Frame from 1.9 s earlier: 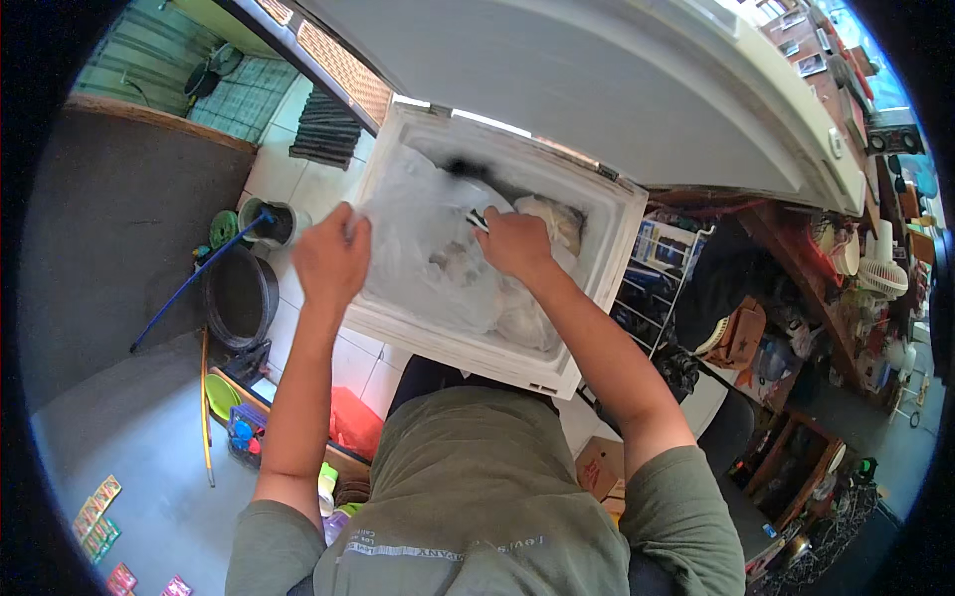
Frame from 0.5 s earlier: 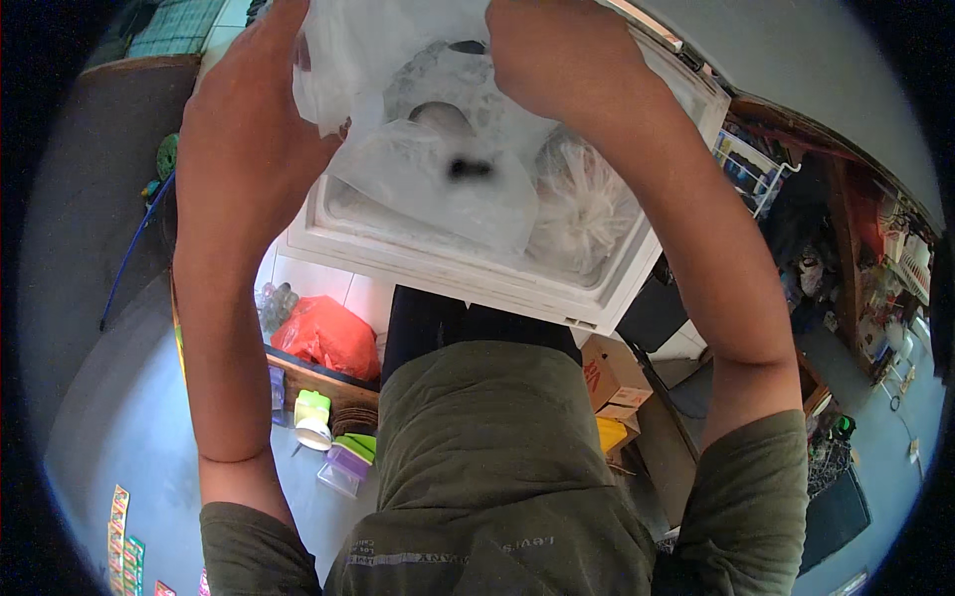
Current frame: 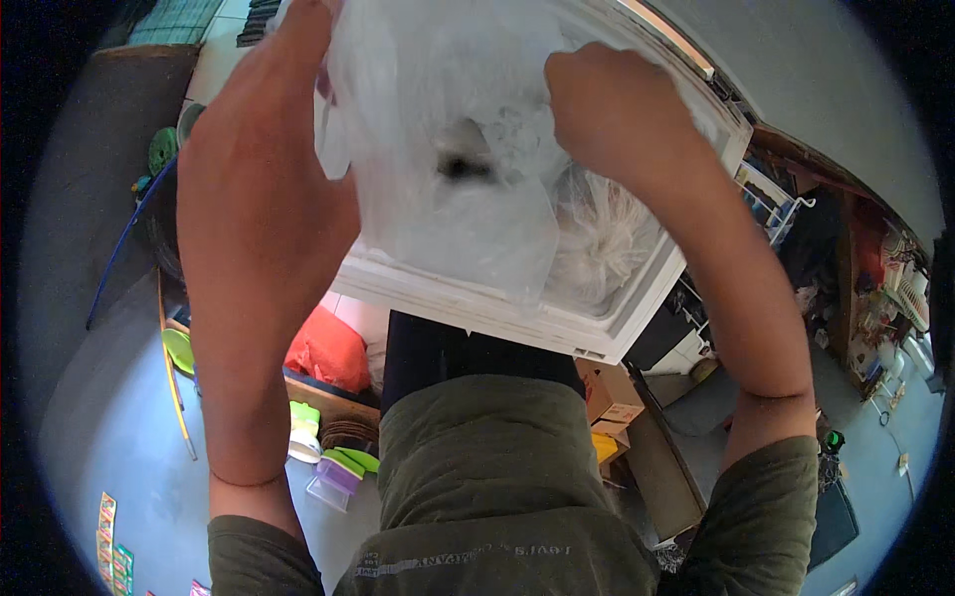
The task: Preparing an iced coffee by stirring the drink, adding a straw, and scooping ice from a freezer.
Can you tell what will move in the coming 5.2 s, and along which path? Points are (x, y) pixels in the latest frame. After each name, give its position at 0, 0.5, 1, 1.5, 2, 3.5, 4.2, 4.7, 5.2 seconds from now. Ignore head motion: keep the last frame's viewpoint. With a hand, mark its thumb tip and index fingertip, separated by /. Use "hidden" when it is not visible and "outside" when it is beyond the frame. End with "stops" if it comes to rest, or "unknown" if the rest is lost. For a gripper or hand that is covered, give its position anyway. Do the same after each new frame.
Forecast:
black knife: (512, 92) (529, 123) (517, 188) (525, 181) (551, 130) (503, 61) (534, 61) (561, 62) (528, 69)
clear plastic bag of ice: (445, 149) (426, 156) (414, 152) (431, 158) (406, 168) (411, 173) (467, 159) (424, 159) (422, 152)
left hand: (359, 141)/outside (367, 190)/(338, 44) (372, 202)/(330, 109) (373, 212)/(316, 78) (375, 184)/(336, 83) (320, 142)/(256, 32) (387, 117)/(365, 1) (363, 114)/(326, 5) (357, 123)/(304, 33)
right hand: (565, 95)/(566, 88) (577, 128)/(576, 120) (549, 172)/(556, 166) (545, 173)/(548, 170) (572, 134)/(583, 131) (537, 79)/(552, 76) (546, 76)/(548, 61) (591, 64)/(620, 64) (563, 74)/(578, 71)

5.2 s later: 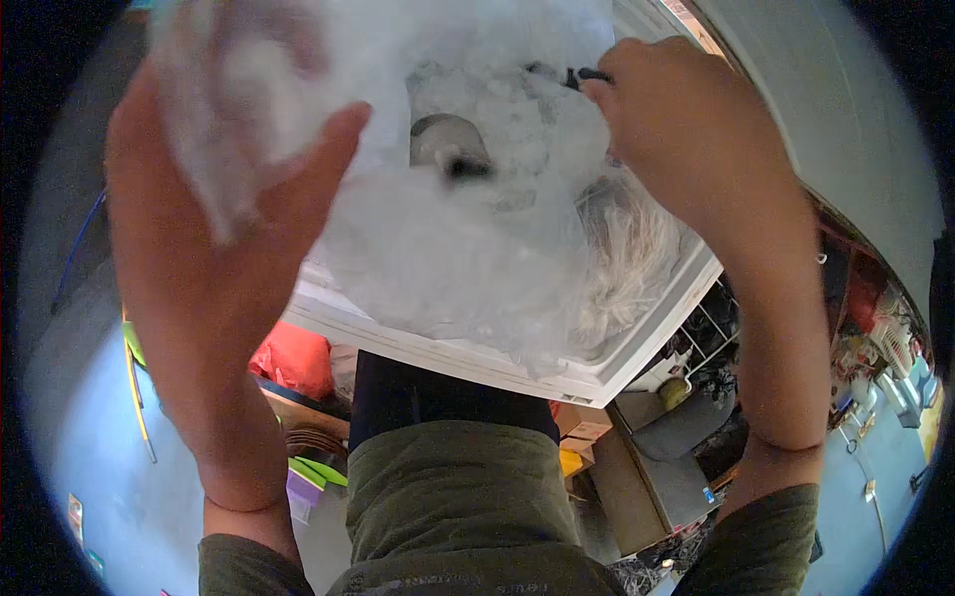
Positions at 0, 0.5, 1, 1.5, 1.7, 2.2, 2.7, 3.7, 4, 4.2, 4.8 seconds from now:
black knife: (567, 76) (531, 76) (523, 43) (545, 105) (536, 101) (516, 93) (582, 115) (544, 142) (534, 186) (504, 262) (476, 243)
clear plastic bag of ice: (425, 171) (450, 177) (465, 163) (393, 203) (477, 199) (450, 200) (373, 225) (372, 191) (364, 180) (399, 160) (416, 224)
left hand: (337, 120)/outside (341, 115)/outside (348, 136)/outside (285, 162)/outside (361, 144)/outside (339, 145)/outside (291, 202)/(203, 18) (285, 221)/(188, 46) (261, 244)/(198, 64) (254, 271)/(190, 86) (218, 344)/(137, 121)
right hand: (613, 91)/(627, 90) (569, 69)/(585, 68) (545, 53)/(566, 64) (582, 128)/(597, 125) (557, 88)/(571, 81) (543, 105)/(560, 105) (612, 135)/(624, 146) (578, 160)/(581, 155) (578, 200)/(593, 202) (535, 265)/(557, 263) (477, 253)/(475, 247)

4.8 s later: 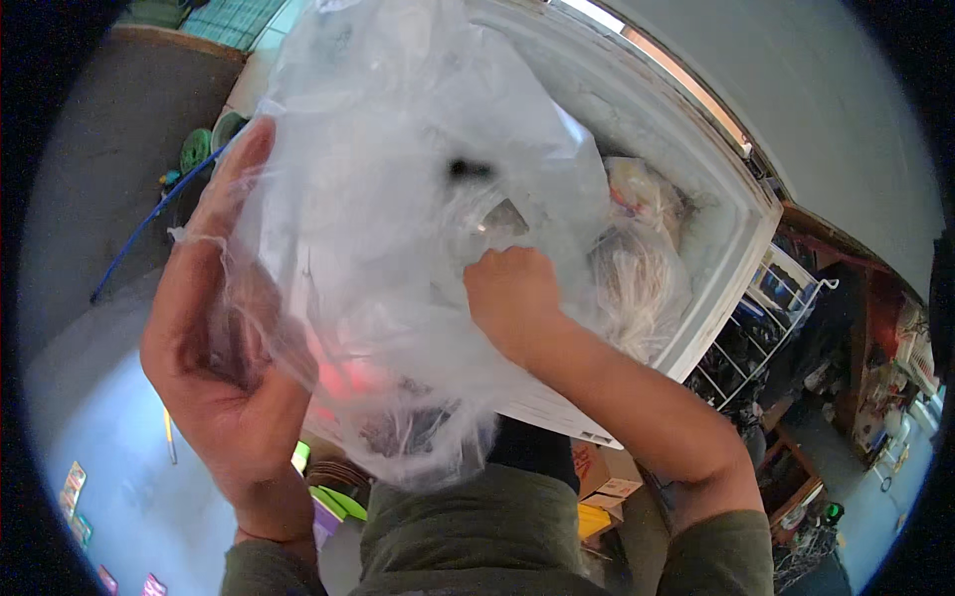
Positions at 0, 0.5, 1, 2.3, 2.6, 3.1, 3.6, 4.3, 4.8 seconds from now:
black knife: (476, 287) (457, 273) (437, 272) (515, 283) (503, 268) (553, 295) (721, 354) (677, 369) (671, 367)
clear plastic bag of ice: (403, 238) (392, 254) (374, 274) (408, 236) (415, 228) (447, 231) (457, 206) stops
left hand: (285, 302)/(244, 168) (269, 278)/(236, 166) (263, 294)/(204, 195) (290, 291)/(228, 186) (289, 297)/(262, 197) (308, 409)/(270, 240) (331, 542)/(299, 449) outside outside/(540, 571)
right hand: (489, 296)/(488, 292) (499, 297)/(496, 297) (496, 300)/(499, 299) (569, 298)/(578, 302) (537, 283)/(553, 284) (576, 301)/(589, 295) (670, 345)/(691, 328) (638, 334)/(658, 334) (628, 339)/(655, 336)

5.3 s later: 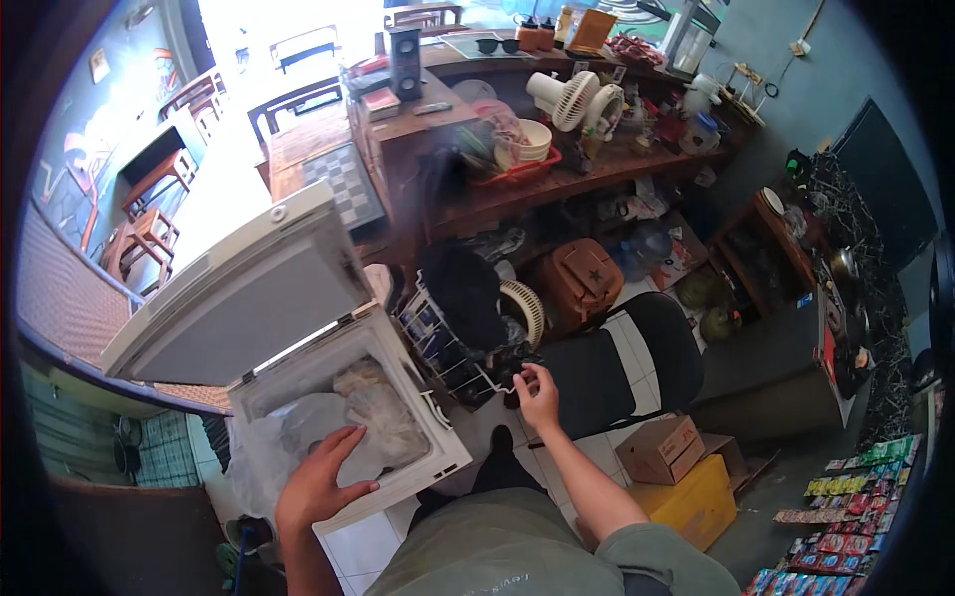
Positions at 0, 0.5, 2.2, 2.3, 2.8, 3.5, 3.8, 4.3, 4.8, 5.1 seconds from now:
glass mug of coffee with yellow straw: hidden hidden (646, 144) (646, 144) (646, 144) (646, 144) (646, 144) (626, 147) (645, 168) (683, 226)
left hand: (377, 492)/(362, 431) (508, 424)/(500, 361) (702, 337)/(685, 304) unknown
right hand: (517, 378)/(524, 366) (607, 333)/(610, 319) (753, 328)/(747, 317) (748, 321)/(742, 312) (727, 267)/(718, 262) (687, 235)/(676, 231) (651, 186)/(646, 175) (622, 152)/(623, 152) (642, 175)/(647, 174) (682, 238)/(682, 231)

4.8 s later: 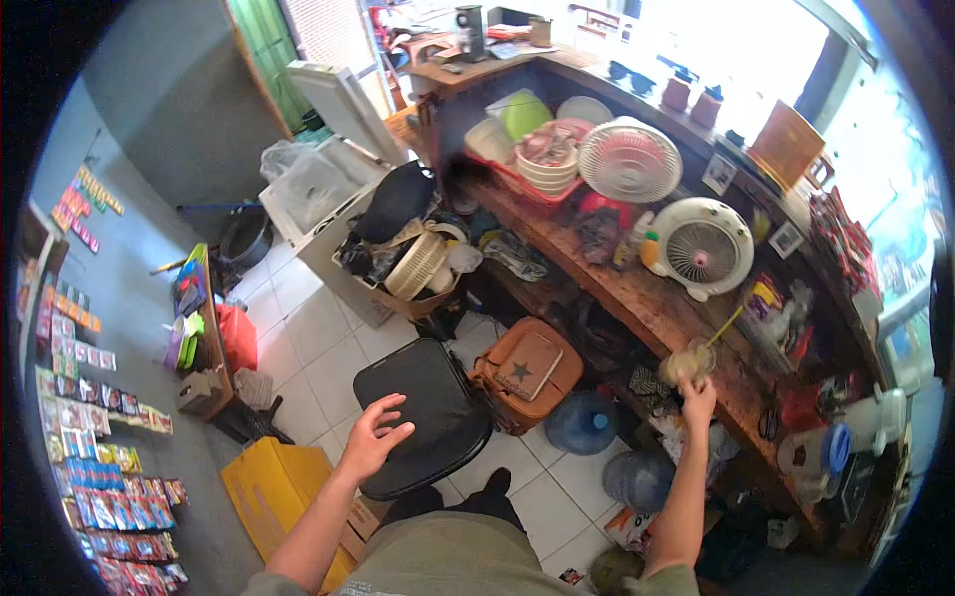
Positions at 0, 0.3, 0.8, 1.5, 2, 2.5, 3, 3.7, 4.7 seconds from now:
metal ice scoop: hidden hidden hidden hidden hidden hidden (302, 181) hidden (329, 223)
glass mug of coffee with yellow straw: (688, 365) (559, 410) (401, 386) (373, 366) (259, 268) (267, 229) (301, 203) (308, 183) (316, 184)
left hand: (412, 428)/(404, 399) (406, 422)/(402, 388) (347, 369)/(355, 341) (305, 365)/(318, 345) (217, 324)/(223, 317) (223, 278)/(227, 273) (270, 218)/(275, 214) (340, 214)/(346, 209) (351, 228)/(355, 227)
right hand: (682, 374)/(693, 385) (559, 431)/(577, 434) (414, 418)/(426, 416) (385, 397)/(397, 388) (272, 293)/(279, 292) (273, 253)/(282, 252) (303, 229)/(310, 230) (304, 208)/(309, 212) (309, 206)/(319, 207)

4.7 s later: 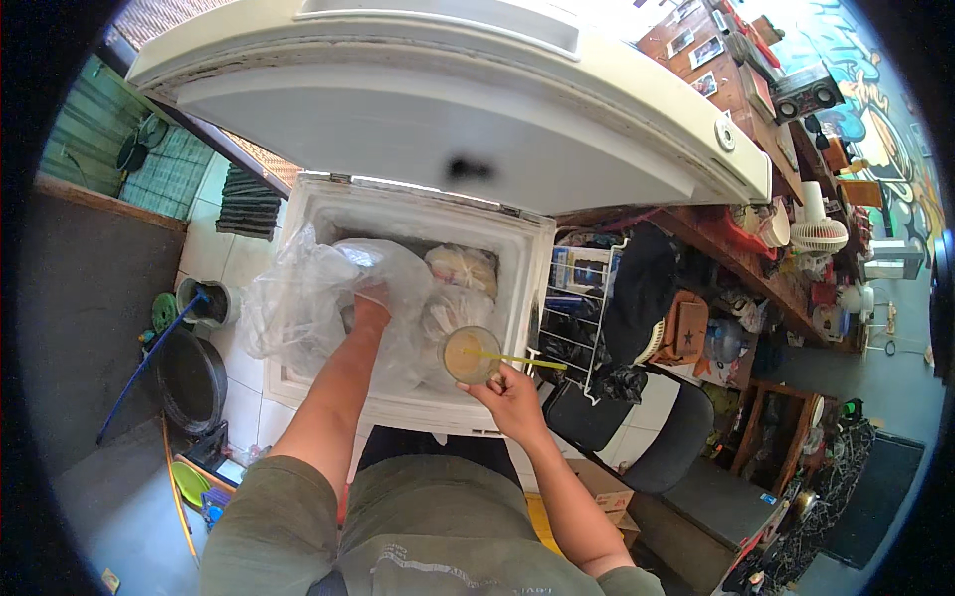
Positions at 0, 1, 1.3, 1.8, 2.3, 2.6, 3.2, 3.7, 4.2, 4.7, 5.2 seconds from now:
metal ice scoop: (352, 316) (355, 315) hidden hidden hidden hidden hidden (390, 319) (377, 324) (396, 367) (417, 378)
left hand: (385, 296)/(383, 288) (392, 307)/(403, 287) (385, 300)/(389, 282) (371, 293)/(371, 274) (381, 288)/(381, 270) (379, 307)/(379, 289) (379, 313)/(382, 302) (396, 310)/(399, 301) (376, 313)/(382, 299) (378, 342)/(392, 324) (400, 357)/(404, 335)
right hand: (468, 386)/(474, 367) (468, 387)/(475, 377) (472, 382)/(480, 374) (466, 374)/(480, 373) (473, 373)/(486, 371) (474, 372)/(482, 365) (479, 373)/(493, 372) (487, 379)/(490, 367) (479, 381)/(486, 369) (449, 382)/(465, 370) (447, 393)/(477, 391)

